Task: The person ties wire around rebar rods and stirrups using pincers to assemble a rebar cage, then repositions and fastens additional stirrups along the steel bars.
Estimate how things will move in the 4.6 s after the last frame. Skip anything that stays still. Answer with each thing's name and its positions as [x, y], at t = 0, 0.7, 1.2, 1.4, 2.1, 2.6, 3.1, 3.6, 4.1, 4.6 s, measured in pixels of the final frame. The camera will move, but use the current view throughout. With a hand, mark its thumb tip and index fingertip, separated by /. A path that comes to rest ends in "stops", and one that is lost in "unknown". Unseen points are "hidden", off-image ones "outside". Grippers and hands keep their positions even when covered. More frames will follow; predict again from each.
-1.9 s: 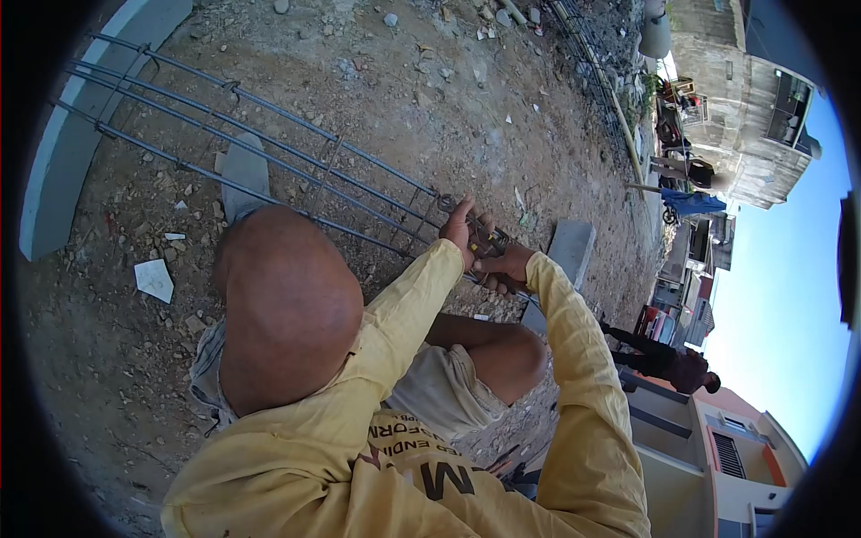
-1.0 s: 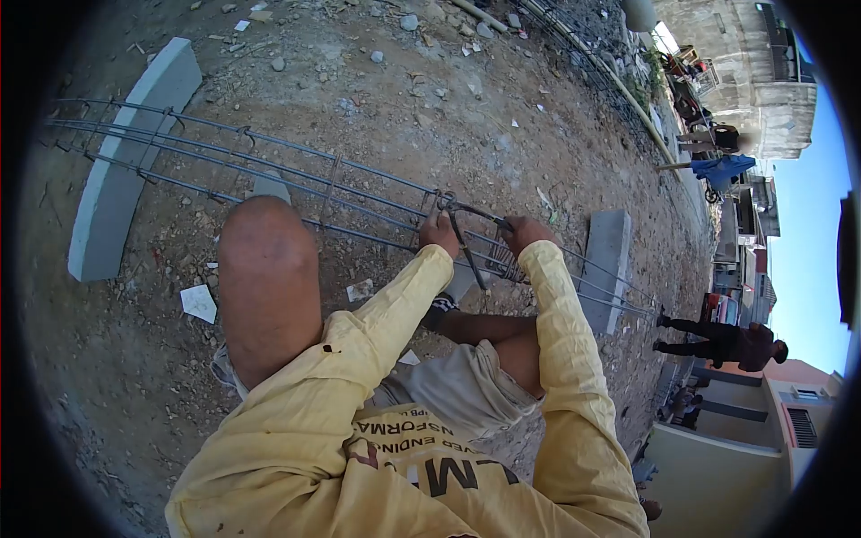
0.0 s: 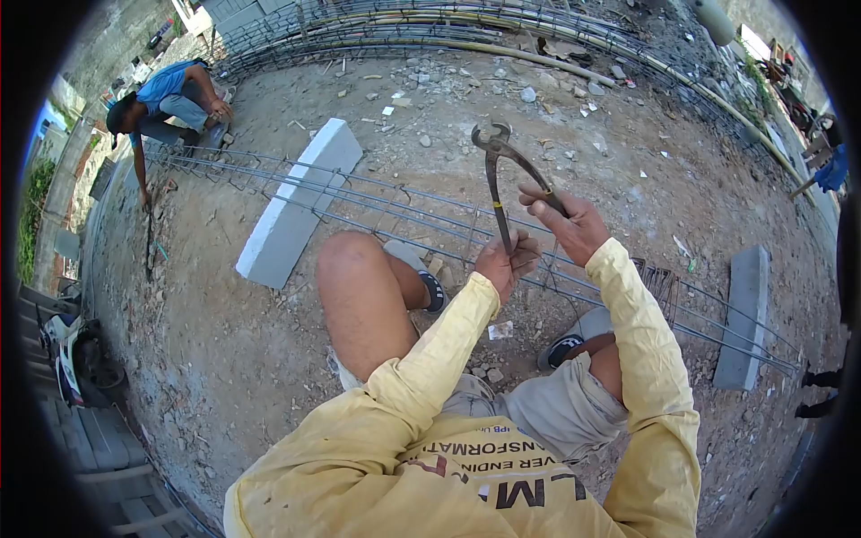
steel pincers with black and yellow handles: [511, 169] [669, 133] [626, 125] [569, 149] [560, 124] [574, 119] [557, 135] [548, 185] [524, 198] [499, 183]
thin piece of tie wire: hidden hidden hidden [527, 243] [524, 143] [538, 130] [533, 148] [624, 207] [586, 200] [554, 194]
left hand: [507, 231]/[521, 235] [464, 207]/[467, 217] [473, 210]/[476, 220] [485, 199]/[494, 206] [503, 119]/[518, 126] [525, 120]/[530, 125] [517, 139]/[518, 141] [507, 232]/[507, 235] [507, 227]/[511, 226] [495, 223]/[498, 224]
right hand: [539, 209]/[530, 191] [658, 151]/[655, 120] [587, 162]/[592, 165] [559, 185]/[578, 195] [552, 175]/[559, 174] [575, 163]/[587, 156] [569, 174]/[575, 169] [585, 207]/[580, 202] [558, 208]/[553, 205] [531, 199]/[528, 195]

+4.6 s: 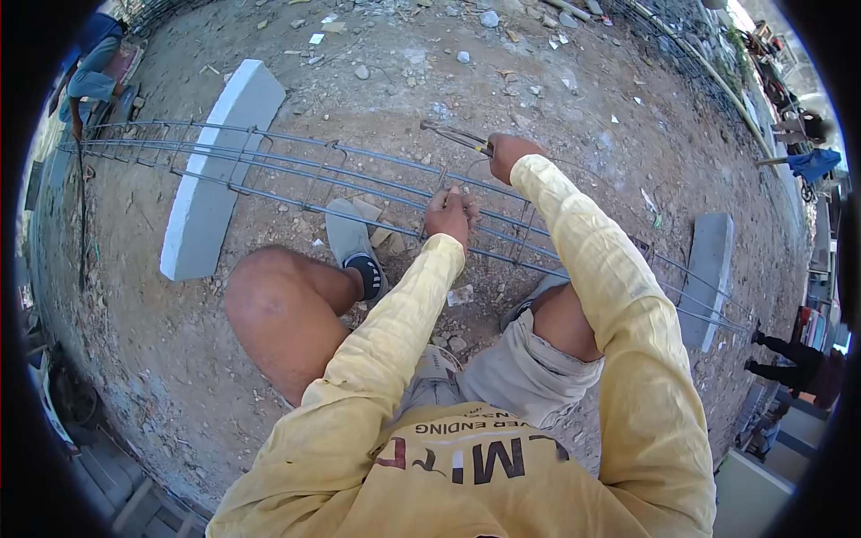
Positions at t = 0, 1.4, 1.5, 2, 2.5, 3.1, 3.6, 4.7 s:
steel pincers with black and yellow handles: [460, 137] [439, 139] [442, 136] [446, 119] [437, 126] [437, 131] [436, 127] [445, 127]
thin piece of tie wire: [531, 156] [455, 180] [455, 178] stops
left hand: [456, 189]/[458, 188] [434, 161]/[439, 170] [435, 161]/[440, 170] [439, 158]/[439, 174] [440, 160]/[436, 180] [436, 163]/[436, 171] [439, 171]/[435, 186] [431, 170]/[427, 168]
right hand: [502, 161]/[497, 154] [461, 178]/[461, 176] [463, 174]/[465, 173] [463, 157]/[469, 157] [462, 160]/[466, 160] [458, 164]/[466, 163] [466, 162]/[467, 158] [471, 168]/[475, 166]

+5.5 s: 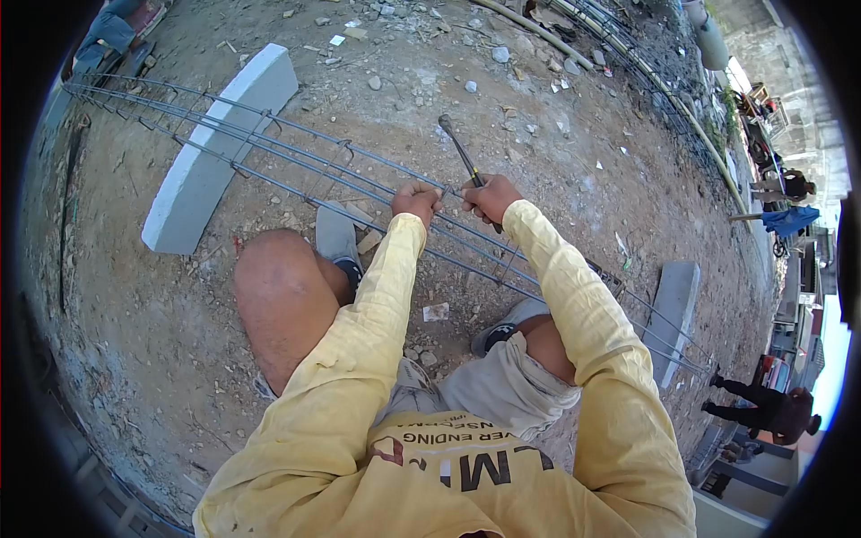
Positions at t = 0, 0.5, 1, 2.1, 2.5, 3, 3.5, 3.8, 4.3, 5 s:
steel pincers with black and yellow handles: [464, 159] [458, 166] [430, 160] [455, 169] [481, 121] [489, 162] [486, 169] [481, 169] [475, 163] [464, 158]
thin piece of tie wire: [456, 195] [452, 197] [450, 192] [465, 197] [487, 194] [500, 192] [493, 192] [494, 193] [494, 192] [485, 191]
left hand: [438, 191]/[433, 190] [439, 189]/[432, 190] [438, 193]/[430, 196] [444, 188]/[448, 199] [442, 188]/[447, 195] [443, 188]/[446, 196] [439, 188]/[443, 189] stops
right hand: [464, 193]/[465, 196] [456, 206]/[458, 205] [455, 196]/[455, 193] [467, 196]/[484, 199] [481, 152]/[489, 156] [522, 159]/[508, 152] [518, 163]/[490, 148] [512, 157]/[483, 149] [499, 143]/[483, 138] [480, 136]/[485, 122]

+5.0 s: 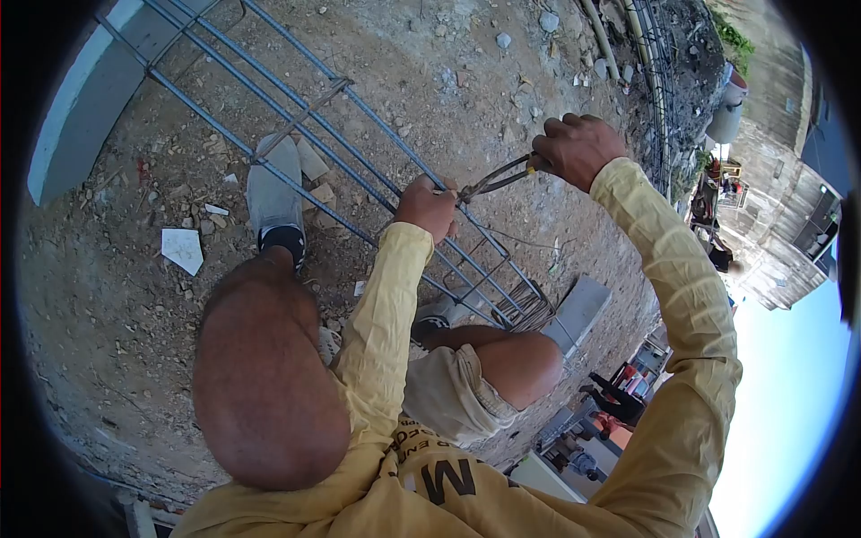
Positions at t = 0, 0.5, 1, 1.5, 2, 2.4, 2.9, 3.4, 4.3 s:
steel pincers with black and yellow handles: [502, 176] [512, 193] [527, 197] [469, 193] [459, 154] [478, 149] [436, 134] [521, 24] [631, 177]
thin piece of tie wire: [511, 237] [515, 236] [515, 232] [477, 225] [481, 185] [488, 188] [478, 178] [500, 153] [500, 153]
right hand: [537, 165]/[551, 149] [565, 196]/[544, 169] [560, 229]/[558, 203] [485, 229]/[484, 202] [495, 177]/[495, 163] [505, 187]/[505, 171] [470, 160]/[467, 141] [523, 88]/[518, 82] [616, 218]/[609, 197]

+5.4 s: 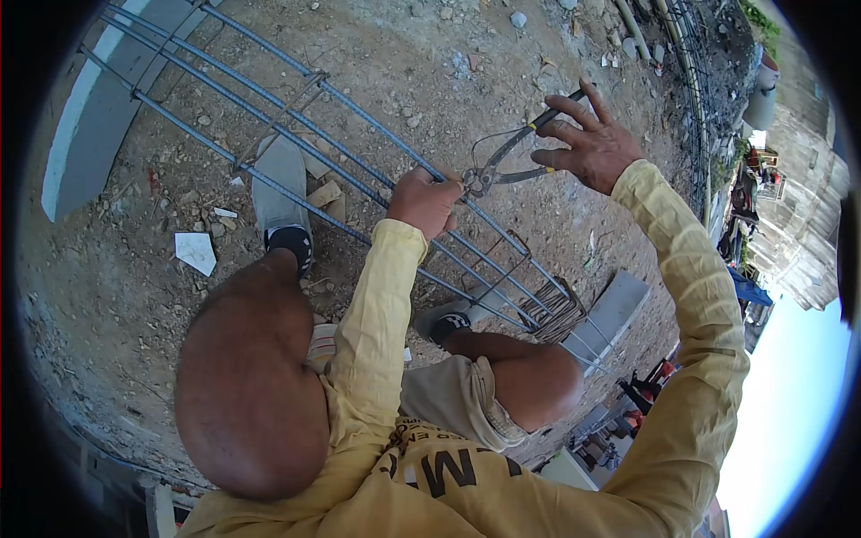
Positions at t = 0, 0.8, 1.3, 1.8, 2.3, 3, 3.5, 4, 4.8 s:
steel pincers with black and yellow handles: [514, 155] [512, 161] [523, 195] [521, 183] [525, 194] [523, 195] [528, 198] [525, 209] [524, 201]
thin piece of tie wire: [491, 134] [492, 132] [593, 275] [631, 269] [549, 243] [515, 173] [519, 148] [520, 162] [595, 245]
left hand: [462, 184]/[456, 182] [461, 187]/[457, 183] [460, 187]/[458, 184] [457, 186]/[456, 187] [457, 188]/[457, 186] [455, 188]/[455, 187] [543, 277]/[520, 230] [516, 224]/[510, 202] [481, 209]/[506, 217]
right hand: [569, 156]/[543, 158] [552, 146]/[556, 127] [569, 242]/[583, 218] [563, 196]/[570, 156] [558, 217]/[583, 190] [563, 222]/[581, 199] [568, 236]/[592, 213] [576, 240]/[587, 199] [559, 220]/[589, 214]

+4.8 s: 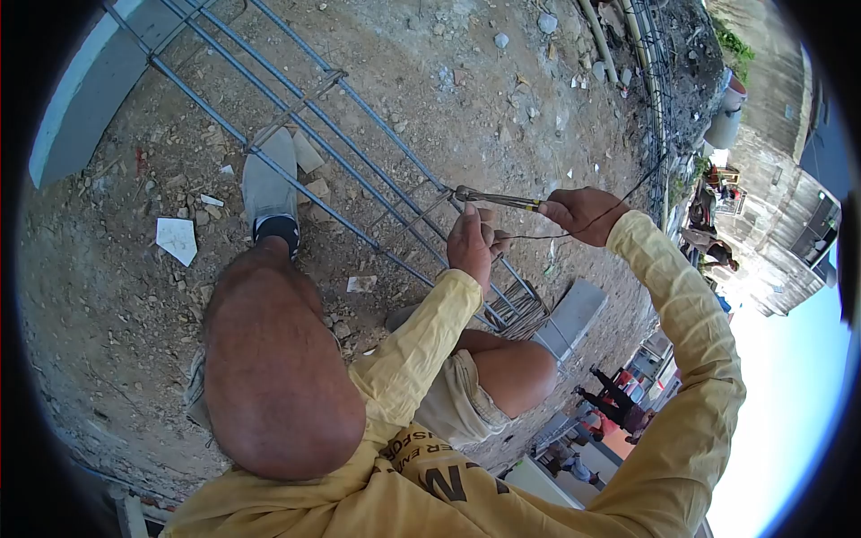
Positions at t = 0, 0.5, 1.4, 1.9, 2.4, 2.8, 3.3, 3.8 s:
thin piece of tie wire: [572, 233] [615, 263] [542, 184] [552, 221] [560, 257] [566, 284] [567, 183] hidden
left hand: [469, 206]/[489, 215] [494, 205]/[515, 224] [501, 179]/[512, 191] [483, 168]/[500, 181] [480, 175]/[500, 193] [481, 174]/[501, 193] [480, 175]/[497, 192] [479, 169]/[504, 186]
right hand: [538, 216]/[561, 214] [544, 254]/[556, 238] [536, 216]/[551, 249] [553, 224]/[563, 183] [540, 217]/[556, 213] [544, 256]/[551, 242] [532, 231]/[548, 225] [557, 230]/[562, 194]

